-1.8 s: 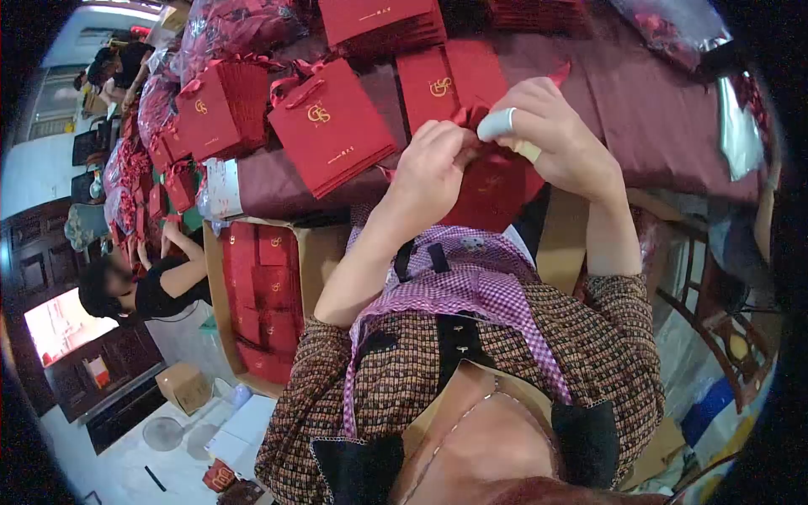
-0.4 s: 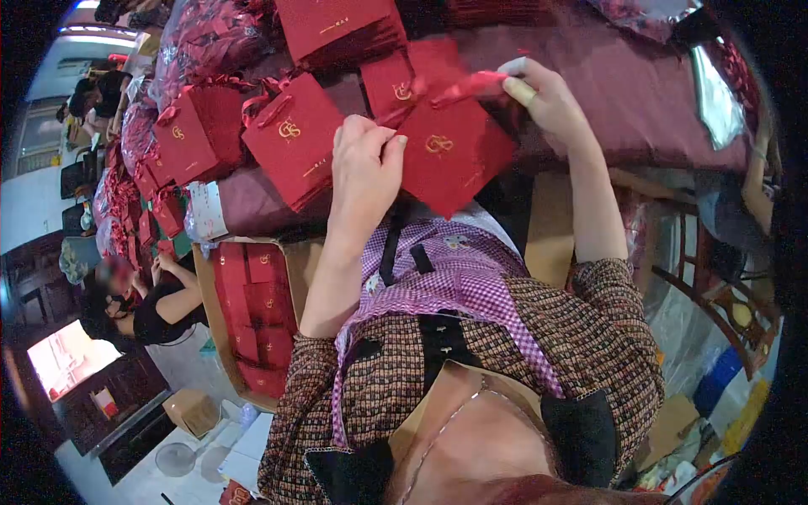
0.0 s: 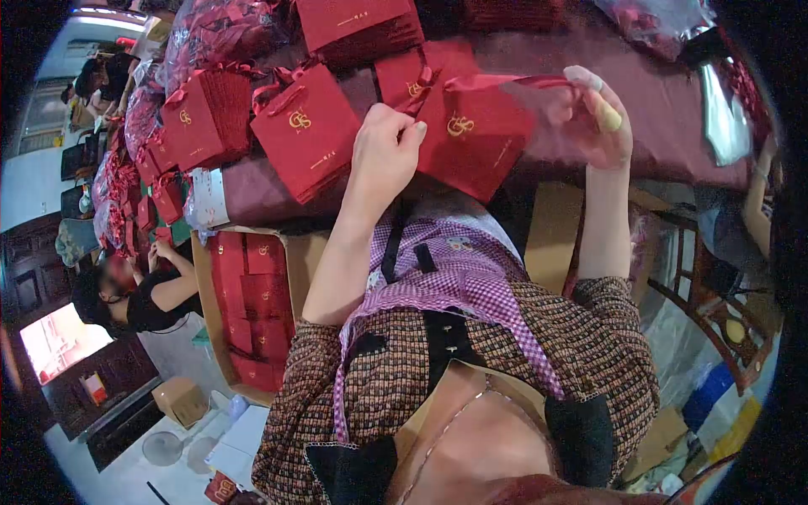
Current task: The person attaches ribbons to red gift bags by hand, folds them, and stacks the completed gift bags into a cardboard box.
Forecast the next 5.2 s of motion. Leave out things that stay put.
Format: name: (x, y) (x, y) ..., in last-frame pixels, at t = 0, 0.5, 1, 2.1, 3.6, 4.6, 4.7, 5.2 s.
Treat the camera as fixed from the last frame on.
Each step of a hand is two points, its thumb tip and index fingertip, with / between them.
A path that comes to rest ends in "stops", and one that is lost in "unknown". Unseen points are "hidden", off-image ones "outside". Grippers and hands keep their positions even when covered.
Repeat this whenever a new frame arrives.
red gift bag with gold logo: (470, 136) (468, 140) (468, 139) (472, 132) (481, 108) (471, 102) (476, 102) (481, 106)
red satin ribbon: (499, 82) (471, 92) (469, 104) (469, 103) (453, 102) (451, 103) (460, 103) (464, 101)
left hand: (419, 127)/(409, 127) (414, 133)/(418, 121) (419, 129)/(422, 115) (424, 146)/(430, 116) (435, 142)/(435, 132) (443, 146)/(446, 140) (442, 143)/(446, 136) (439, 148)/(447, 124)
right hand: (596, 93)/(568, 71) (507, 122)/(512, 108) (459, 153)/(455, 139) (451, 160)/(469, 163) (453, 155)/(464, 160) (461, 161)/(470, 163) (464, 159)/(473, 162) (458, 150)/(475, 154)

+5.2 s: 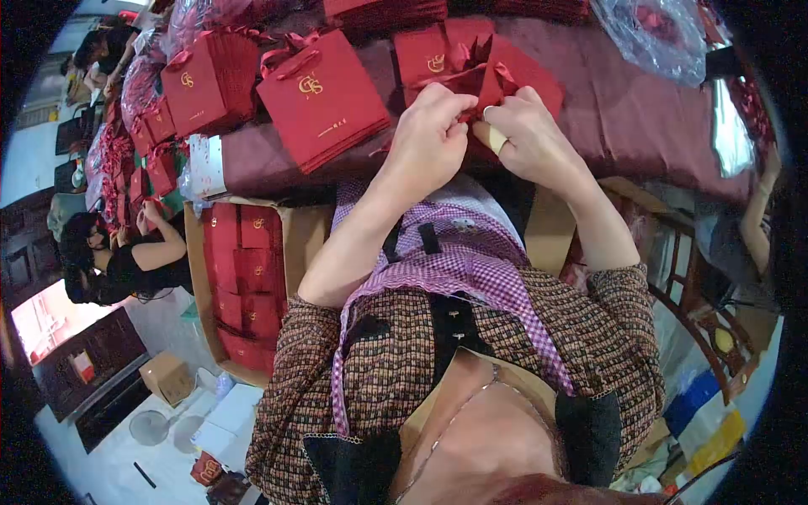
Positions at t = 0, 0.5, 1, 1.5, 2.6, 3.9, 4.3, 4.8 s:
red gift bag with gold logo: (505, 86) (501, 88) (512, 121) (530, 201) (315, 115) (312, 97) stops
red satin ribbon: (490, 78) (490, 75) (471, 86) (465, 134) (260, 70) (283, 58) stops
clear plastic bag of ribbons: (651, 32) (651, 32) (651, 32) (651, 32) (651, 32) (651, 32) (648, 15) (645, 9)
left hand: (460, 123)/(471, 99) (459, 122)/(471, 104) (471, 129)/(477, 119) (408, 92)/(415, 90) (274, 111)/(241, 90) (462, 70)/(420, 50) (481, 87)/(460, 48) (463, 71)/(437, 49)
right hand: (480, 127)/(497, 133) (487, 130)/(499, 129) (515, 111)/(514, 84) (525, 168)/(529, 155) (279, 68)/(274, 64) (629, 81)/(628, 66) (659, 32)/(652, 29) (633, 15)/(640, 12)

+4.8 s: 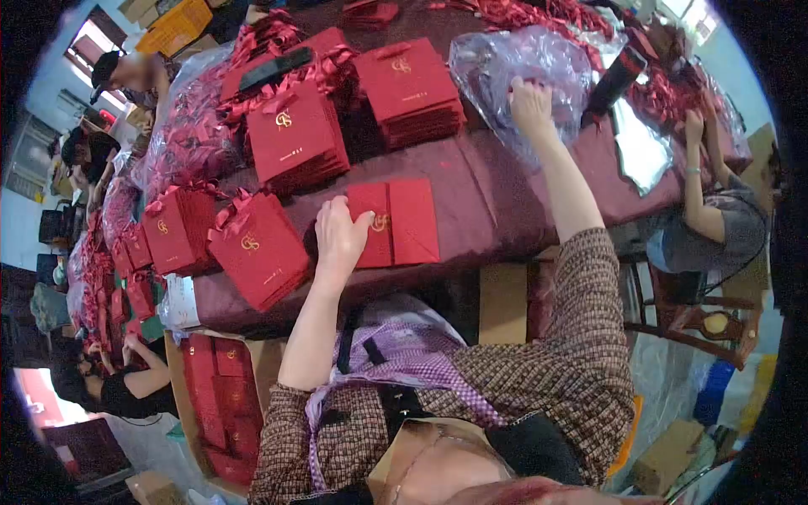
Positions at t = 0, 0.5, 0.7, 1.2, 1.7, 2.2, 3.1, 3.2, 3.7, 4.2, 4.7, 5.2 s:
red gift bag with gold logo and folded base: (391, 222) (396, 226) (392, 229) (385, 238) (376, 239) (384, 251) (388, 253) (387, 253) (382, 252) (382, 255) (372, 249) (365, 249)
red satin ribbon: hidden hidden hidden hidden hidden (514, 103) (517, 113) (515, 105) (436, 138) (434, 191) (431, 170) (428, 196)
clear plastic bag of ribbons: (521, 83) (523, 83) (523, 82) (520, 88) (492, 109) (517, 99) (519, 95) (517, 95) (486, 127) stops
left hand: (366, 213)/(344, 199) (365, 208)/(348, 207) (361, 210)/(346, 210) (359, 212)/(346, 204) (349, 214)/(342, 209) (353, 227)/(346, 221) (355, 230)/(346, 226) (355, 231)/(346, 227) (352, 230)/(344, 225) (352, 230)/(348, 224) (344, 235)/(337, 216) (344, 237)/(338, 217)
right hand: (511, 96)/(517, 89) (521, 99)/(520, 91) (522, 96)/(522, 93) (526, 89)/(528, 85) (505, 50)/(497, 34) (529, 116)/(517, 111) (519, 110)/(518, 103) (517, 98)/(521, 91) (460, 146)/(456, 132) (422, 189)/(423, 176) (398, 192)/(392, 183) (368, 232)/(365, 225)

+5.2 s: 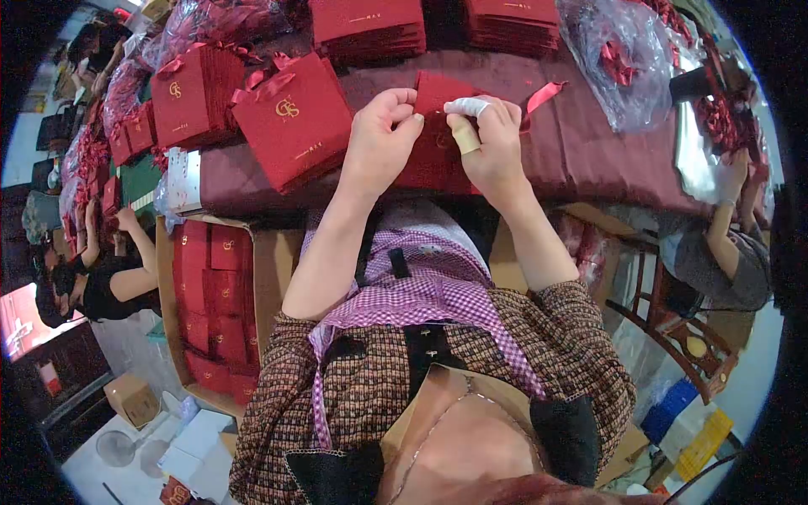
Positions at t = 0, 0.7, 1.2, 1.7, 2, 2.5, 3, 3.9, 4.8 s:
red gift bag with gold logo and folded base: (448, 136) (450, 141) (451, 140) (463, 148) (465, 157) stops
red satin ribbon: (537, 101) (537, 105) (534, 105) (543, 107) (542, 109) (543, 111) (543, 117) (543, 129) (545, 131)
left hand: (417, 118)/(413, 95) (425, 122)/(421, 98) (428, 123)/(427, 105) (430, 120)/(430, 102) (434, 126)/(440, 110) (436, 132)/(442, 120) (436, 136)/(439, 119) (440, 129)/(447, 116) (443, 129)/(442, 116)
right hand: (452, 119)/(454, 110) (450, 118)/(457, 110) (449, 117)/(454, 112) (470, 109)/(475, 105) (477, 114)/(479, 108) (470, 117)/(473, 108) unknown

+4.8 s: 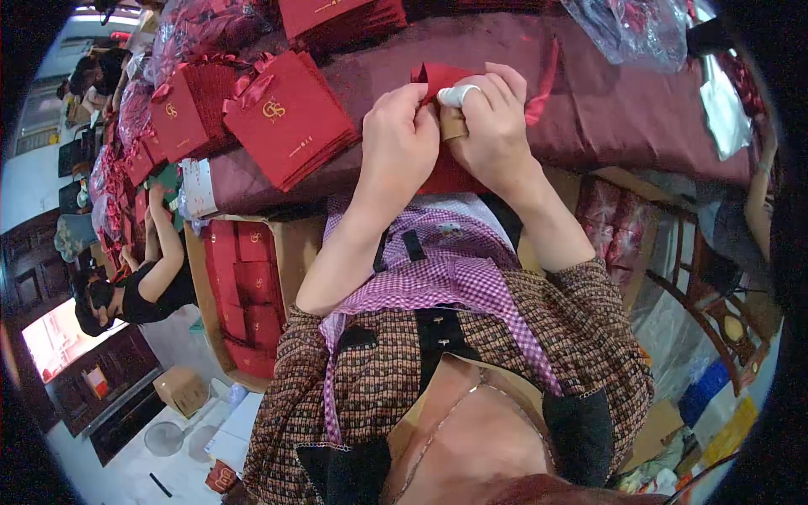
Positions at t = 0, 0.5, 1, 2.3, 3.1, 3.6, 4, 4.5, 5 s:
red gift bag with gold logo and folded base: (456, 131) (458, 138) (456, 140) (458, 144) (461, 158) (461, 160) (459, 159) stops
red satin ribbon: (542, 95) (550, 95) (549, 94) (556, 79) (557, 93) (556, 97) (556, 101) (555, 111) (551, 109)
left hand: (425, 107)/(424, 92) (421, 109)/(424, 92) (416, 107)/(422, 90) (428, 112)/(433, 87) (435, 125)/(447, 107) (438, 122)/(449, 109) (438, 121)/(445, 109) (441, 120)/(446, 105) (435, 117)/(436, 102)
right hand: (452, 102)/(451, 97) (456, 105)/(457, 97) (456, 112)/(456, 103) (471, 82)/(472, 73) (471, 99)/(472, 87) unknown

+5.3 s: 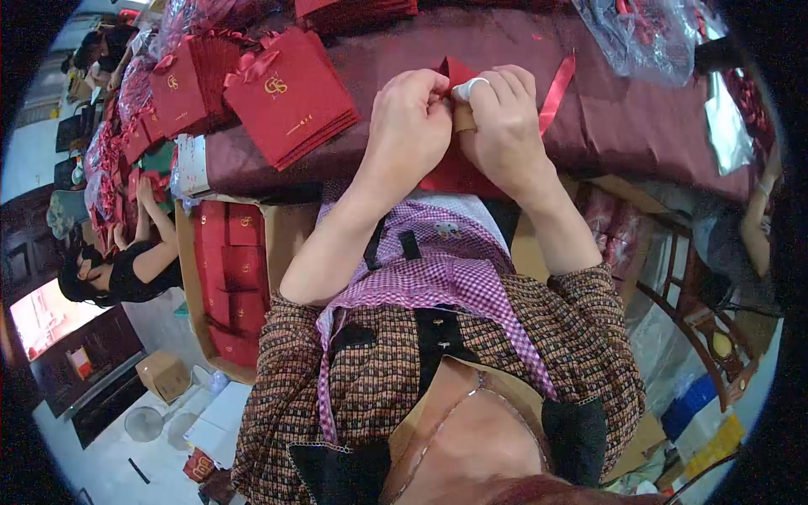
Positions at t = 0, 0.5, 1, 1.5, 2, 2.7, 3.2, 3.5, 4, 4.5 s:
red gift bag with gold logo and folded base: (460, 133) (464, 127) (463, 120) (463, 124) (472, 122) (476, 133) (490, 123) (488, 125) (475, 105) (474, 100)
red satin ribbon: (554, 97) (554, 90) (558, 83) (556, 86) (560, 70) (446, 66) (481, 66) (493, 80) (493, 56) (520, 56)
left hand: (439, 98)/(438, 81) (440, 99)/(448, 79) (440, 92)/(442, 73) (439, 90)/(439, 73) (438, 89)/(447, 72) (407, 55)/(409, 52) (438, 80)/(430, 69) (443, 99)/(430, 91) (428, 84)/(416, 83) (418, 85)/(420, 75)
right hand: (465, 107)/(465, 95) (469, 98)/(469, 90) (472, 90)/(472, 84) (467, 90)/(467, 81) (468, 88)/(474, 67) (489, 69)/(488, 66) (502, 61)/(496, 58) (542, 40)/(544, 27) (578, 65)/(567, 51) (581, 87)/(577, 53)

